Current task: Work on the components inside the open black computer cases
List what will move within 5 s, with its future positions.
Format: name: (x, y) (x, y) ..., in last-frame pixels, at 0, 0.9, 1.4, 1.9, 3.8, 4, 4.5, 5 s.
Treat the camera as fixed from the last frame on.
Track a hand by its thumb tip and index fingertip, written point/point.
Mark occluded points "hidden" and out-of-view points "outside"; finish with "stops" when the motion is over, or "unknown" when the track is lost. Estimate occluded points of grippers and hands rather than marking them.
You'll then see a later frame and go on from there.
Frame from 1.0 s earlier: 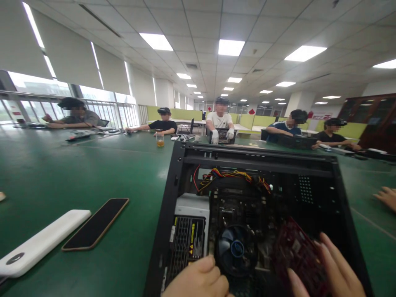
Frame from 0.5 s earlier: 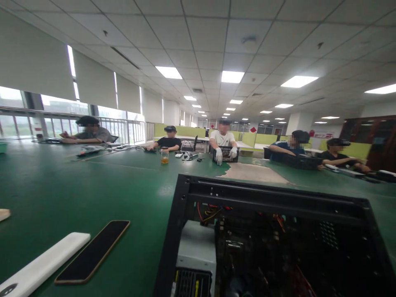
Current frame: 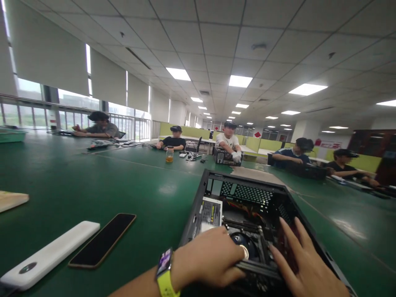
black computer case with red graphics card: (254, 235) (234, 196) (211, 184) (201, 176) (181, 181) (200, 183) (230, 170) (230, 170)
green RAM stick: hidden (272, 196) (261, 201) (259, 176) hidden hidden hidden hidden
left hand: (243, 277)/(235, 265) (206, 208)/(196, 206) (206, 213)/(192, 207) (203, 224)/(191, 220) (148, 207)/(147, 195) (161, 208)/(162, 200) (168, 219)/(172, 217) (181, 234)/(171, 246)
right hand: (278, 248)/(283, 219) (243, 189)/(238, 189) (261, 205)/(263, 208) (258, 180)/(261, 182) (151, 233)/(147, 217) (156, 238)/(152, 225) unknown

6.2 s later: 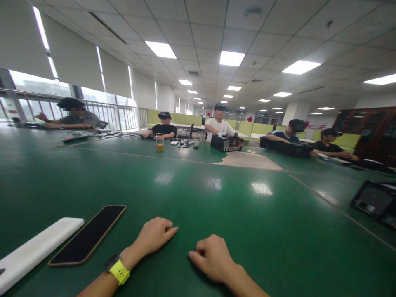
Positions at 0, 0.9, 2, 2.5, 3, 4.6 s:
black computer case with grey power supply and orange cables: (376, 202) (376, 202) (376, 202) (376, 202) (376, 202) (278, 180)
left hand: (177, 226)/(165, 239) (140, 207)/(129, 201) (176, 220)/(171, 225) (192, 214)/(190, 216) (219, 211)/(218, 216) (219, 213)/(219, 217)
right hand: (191, 255)/(199, 262) (192, 253)/(197, 258) (194, 253)/(200, 261) (216, 220)/(217, 228) (227, 214)/(229, 220) (265, 180)/(271, 183)

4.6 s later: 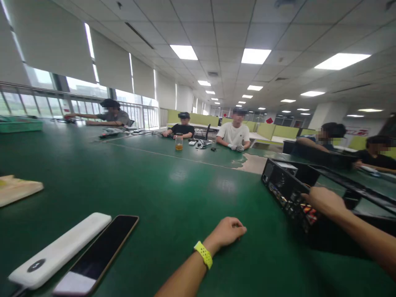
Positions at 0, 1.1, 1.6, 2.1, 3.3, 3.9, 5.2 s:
black computer case with grey power supply and orange cables: (328, 202) (204, 178) (131, 167) (136, 168) stops
black computer case with teal fan: outside outside outside outside outside outside (350, 263)
left hand: (247, 231)/(245, 234) (194, 204)/(175, 201) (153, 196)/(130, 195) (202, 215)/(202, 210) (251, 237)/(234, 248) (247, 235)/(232, 246) (292, 247)/(286, 221)

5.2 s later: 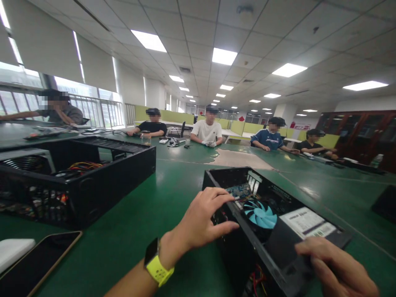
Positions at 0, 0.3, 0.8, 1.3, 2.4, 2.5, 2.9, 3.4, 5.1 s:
black computer case with teal fan: (272, 227) (256, 235) (258, 233) (203, 234) (218, 254) stops
left hand: (234, 225)/(233, 204) (225, 251)/(215, 219) outside (141, 214)/(138, 182) (215, 229)/(216, 229) (211, 227)/(214, 234) (205, 231)/(205, 235) (207, 231)/(214, 227) (218, 227)/(215, 218)
right hand: (311, 259)/(303, 255) (333, 251)/(321, 245) (289, 199)/(291, 215) (261, 286)/outside unknown

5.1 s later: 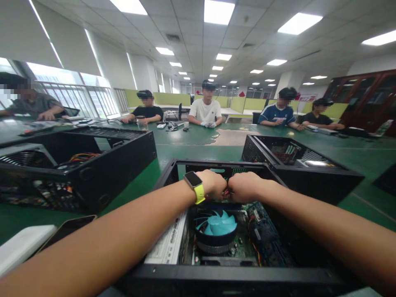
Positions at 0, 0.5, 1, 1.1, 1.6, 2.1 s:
black computer case with red graphics card: (297, 167) (297, 167) (297, 167) (297, 167) (296, 171) (285, 174)
black computer case with teal fan: (223, 231) (217, 197) (214, 177) (212, 148) (212, 132) (212, 132)

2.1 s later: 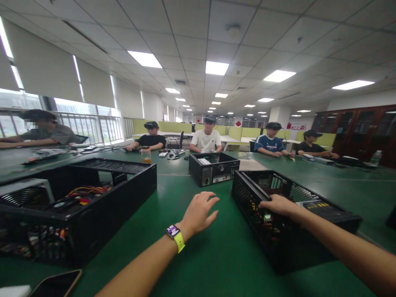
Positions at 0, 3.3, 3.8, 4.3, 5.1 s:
black computer case with red graphics card: (291, 214) (256, 272) (251, 284) (252, 287) (260, 287)
left hand: (217, 213)/(221, 201) (248, 203)/(242, 204) (243, 211)/(237, 205) (229, 232)/(224, 226) (223, 254)/(226, 242)
right hand: (260, 203)/(267, 204) outside/(236, 294) unknown

